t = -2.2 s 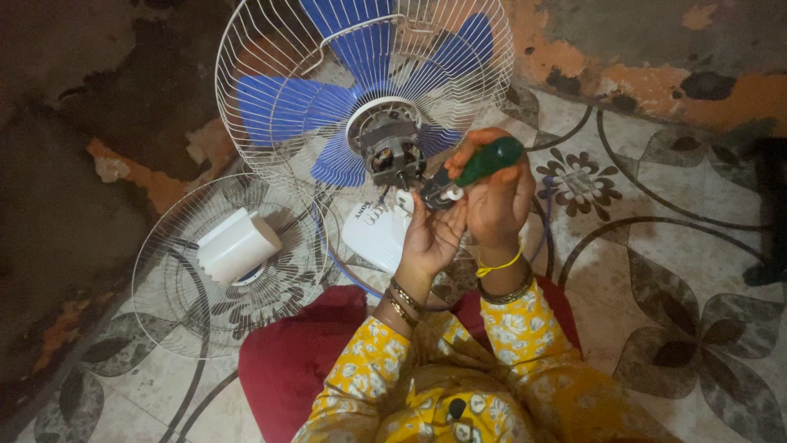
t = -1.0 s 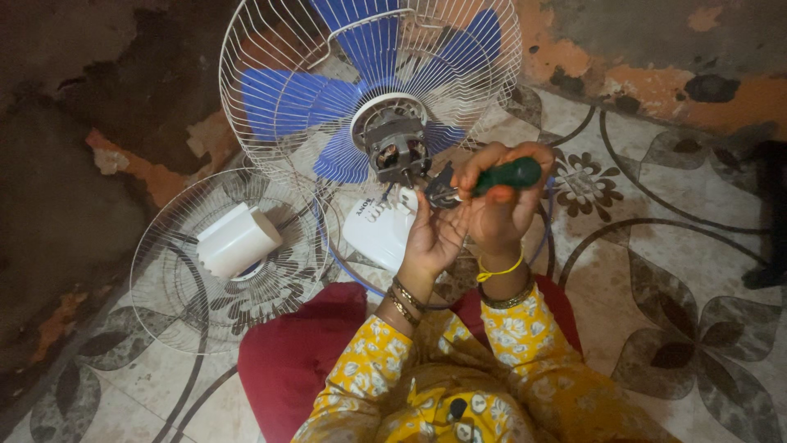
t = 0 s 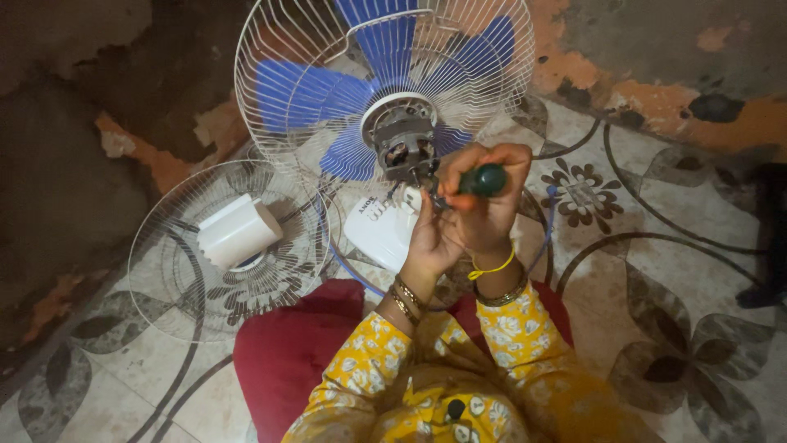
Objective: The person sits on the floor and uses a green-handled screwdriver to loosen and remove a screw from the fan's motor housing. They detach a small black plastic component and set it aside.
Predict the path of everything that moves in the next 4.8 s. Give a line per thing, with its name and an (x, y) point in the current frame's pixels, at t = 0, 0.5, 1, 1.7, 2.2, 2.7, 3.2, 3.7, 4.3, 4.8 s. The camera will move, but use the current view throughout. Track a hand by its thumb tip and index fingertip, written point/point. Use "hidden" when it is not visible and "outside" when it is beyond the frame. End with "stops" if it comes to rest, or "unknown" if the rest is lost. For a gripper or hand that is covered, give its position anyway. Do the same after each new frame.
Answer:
green-handled screwdriver: (477, 182) (465, 160) (462, 174) (425, 129) (454, 122) (476, 136) (506, 138) (510, 144) (484, 135) (497, 112)
black plastic gearbox with white knob: (440, 192) (449, 182) (444, 179) (459, 176) (438, 186) (437, 189) (438, 191) (438, 188) (440, 192) (445, 186)
left hand: (421, 192)/(451, 188) (429, 198)/(425, 193) (447, 198)/(433, 181) (437, 181)/(437, 173) (432, 180)/(432, 169) (426, 189)/(421, 176) (419, 197)/(423, 184) (420, 198)/(410, 181) (427, 188)/(427, 177) (420, 196)/(412, 182)
right hand: (454, 199)/(485, 161) (478, 172)/(470, 132) (471, 183)/(491, 140) (435, 171)/(444, 160) (445, 170)/(434, 160) (433, 169)/(428, 156) (449, 160)/(448, 142) (454, 163)/(453, 143) (435, 165)/(431, 147) (470, 107)/(507, 62)

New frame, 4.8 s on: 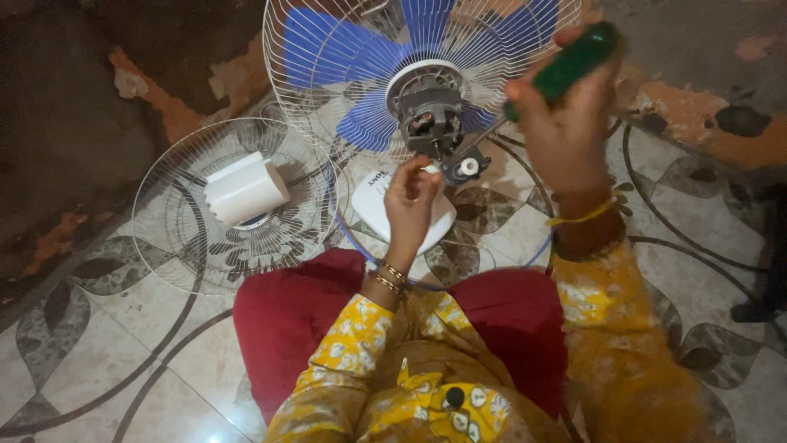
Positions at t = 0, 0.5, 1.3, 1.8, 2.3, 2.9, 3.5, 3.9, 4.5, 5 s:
green-handled screwdriver: (539, 91) (518, 91) (556, 215) (506, 166) (492, 172) (495, 174) (489, 175) (482, 178) (482, 177) (499, 175)
black plastic gearbox with white knob: (464, 167) (460, 158) (469, 152) (472, 151) (477, 144) (471, 150) (466, 154) (459, 158) (456, 159) (469, 156)
table fan with blue blades: (425, 91) (425, 91) (425, 91) (425, 91) (425, 91) (420, 69) (415, 77) (424, 88) stops
left hand: (438, 175)/(430, 160) (446, 169)/(433, 148) (448, 167)/(448, 146) (448, 158)/(446, 149) (447, 169)/(444, 153) (451, 195)/(444, 158) (442, 162)/(445, 154) (441, 158)/(430, 151) (410, 160)/(414, 175) (401, 229)/(402, 229)
right hand: (511, 83)/(559, 39) (496, 89)/(585, 44) (548, 214)/(590, 204) (486, 167)/(512, 159) (468, 157)/(503, 138) (459, 169)/(480, 144) (454, 179)/(475, 141) (454, 179)/(469, 149) (446, 181)/(468, 151) (462, 172)/(483, 148)

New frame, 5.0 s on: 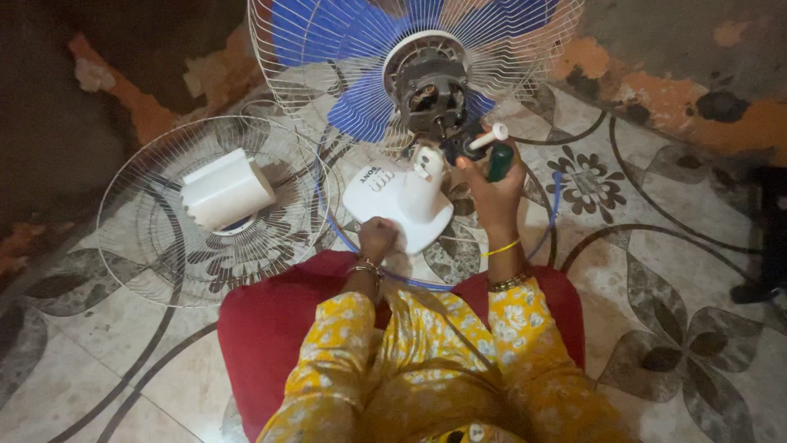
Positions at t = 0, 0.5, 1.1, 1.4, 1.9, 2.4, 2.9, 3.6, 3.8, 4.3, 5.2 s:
green-handled screwdriver: (499, 164) (504, 160) (501, 152) (500, 149) (552, 164) (577, 48) (582, 46) (562, 55) (558, 57) (561, 61) (523, 94)
black plastic gearbox with white knob: (467, 144) (468, 139) (466, 135) (463, 134) (438, 137) (438, 137) (432, 139) stops
table fan with blue blades: (425, 69) (430, 66) (426, 65) (426, 58) (408, 60) (410, 58) stops
left hand: (393, 226)/(394, 226) (387, 213)/(384, 215) (390, 234)/(388, 234) (385, 219)/(381, 219) (440, 167)/(429, 157) (444, 152)/(448, 152) (410, 154)/(427, 152) (414, 154)/(430, 151) (417, 152)/(430, 150) (417, 150)/(430, 153) (407, 144)/(426, 137)
right hand: (460, 161)/(482, 135) (464, 155)/(487, 138) (461, 149)/(486, 121) (459, 150)/(486, 117) (542, 134)/(542, 135) (621, 34)/(579, 28) (588, 44)/(568, 29) (555, 61)/(546, 42) (550, 64)/(545, 40) (546, 70)/(544, 47) (497, 111)/(496, 71)

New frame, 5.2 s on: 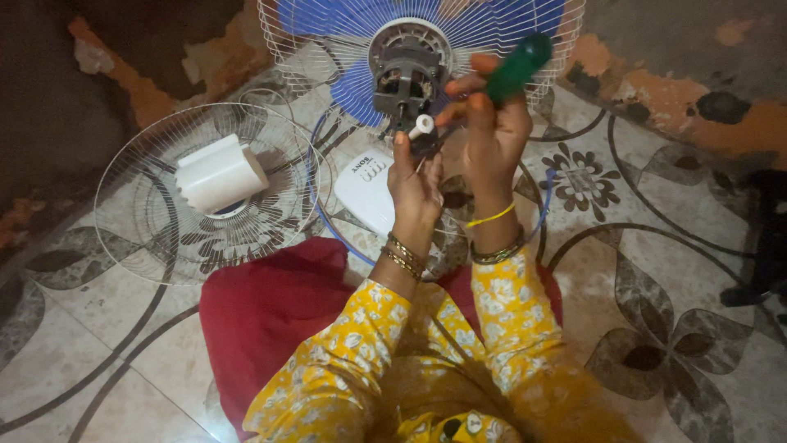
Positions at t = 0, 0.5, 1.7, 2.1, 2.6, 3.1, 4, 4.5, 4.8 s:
green-handled screwdriver: (502, 84) (500, 72) (481, 91) (467, 75) (460, 89) (456, 73) (446, 68) (456, 61) (451, 69)
black plastic gearbox with white knob: (421, 134) (414, 134) (407, 127) stops
left hand: (398, 136)/(417, 132) (390, 140)/(408, 134) (386, 140)/(407, 151) (383, 138)/(408, 145) stops
right hand: (477, 97)/(478, 63) (482, 93)/(501, 55) (456, 106)/(486, 77) (451, 95)/(496, 39) (420, 99)/(468, 65) (430, 91)/(459, 63) (419, 88)/(442, 52) (437, 83)/(461, 39) (425, 88)/(452, 59)

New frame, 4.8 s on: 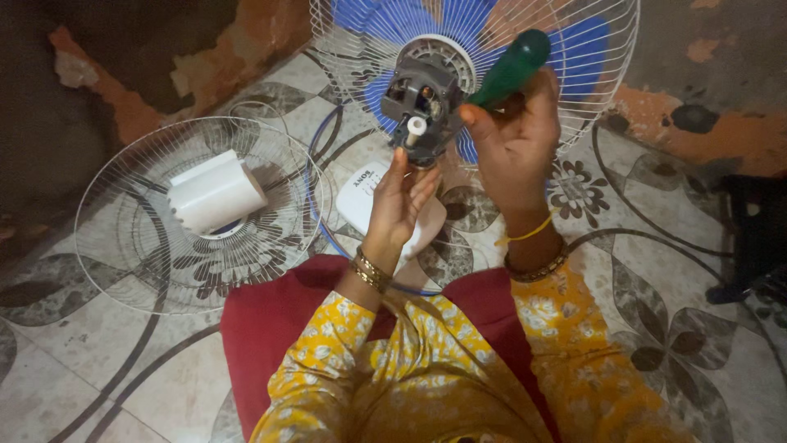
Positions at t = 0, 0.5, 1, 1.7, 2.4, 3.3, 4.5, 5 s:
green-handled screwdriver: (494, 86) (493, 96) (483, 119) (503, 100) (513, 109) (518, 104) (515, 134) (516, 127)
right hand: (466, 107)/(495, 77) (478, 114)/(498, 75) (454, 135)/(492, 110) (471, 112)/(489, 83) (479, 116)/(508, 91) (491, 121)/(510, 96) (478, 140)/(506, 128) (493, 137)/(531, 93)

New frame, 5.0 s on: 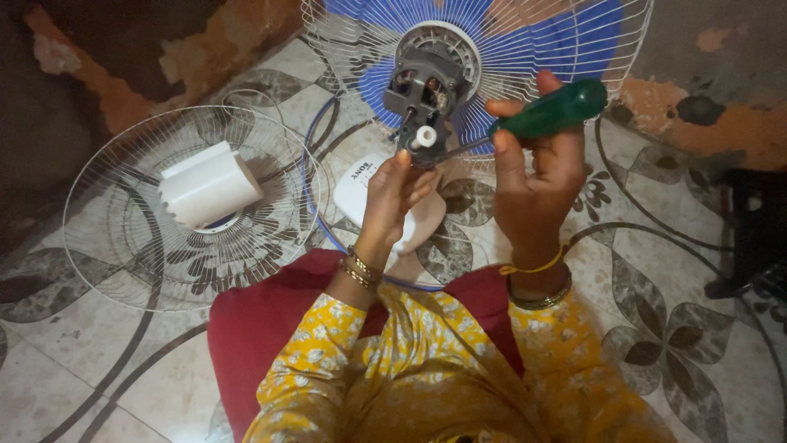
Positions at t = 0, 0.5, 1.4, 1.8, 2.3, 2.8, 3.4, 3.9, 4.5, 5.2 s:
green-handled screwdriver: (523, 123) (541, 124) (512, 111) (532, 117) (508, 115) (502, 115) (506, 118) (518, 124) (509, 124) (508, 126)
right hand: (499, 133)/(541, 86) (512, 140)/(533, 114) (551, 128)/(525, 78) (547, 123)/(550, 83) (537, 140)/(509, 93) (540, 136)/(504, 97) (519, 139)/(514, 92) (527, 151)/(519, 99) (514, 160)/(515, 95) (511, 150)/(502, 107)

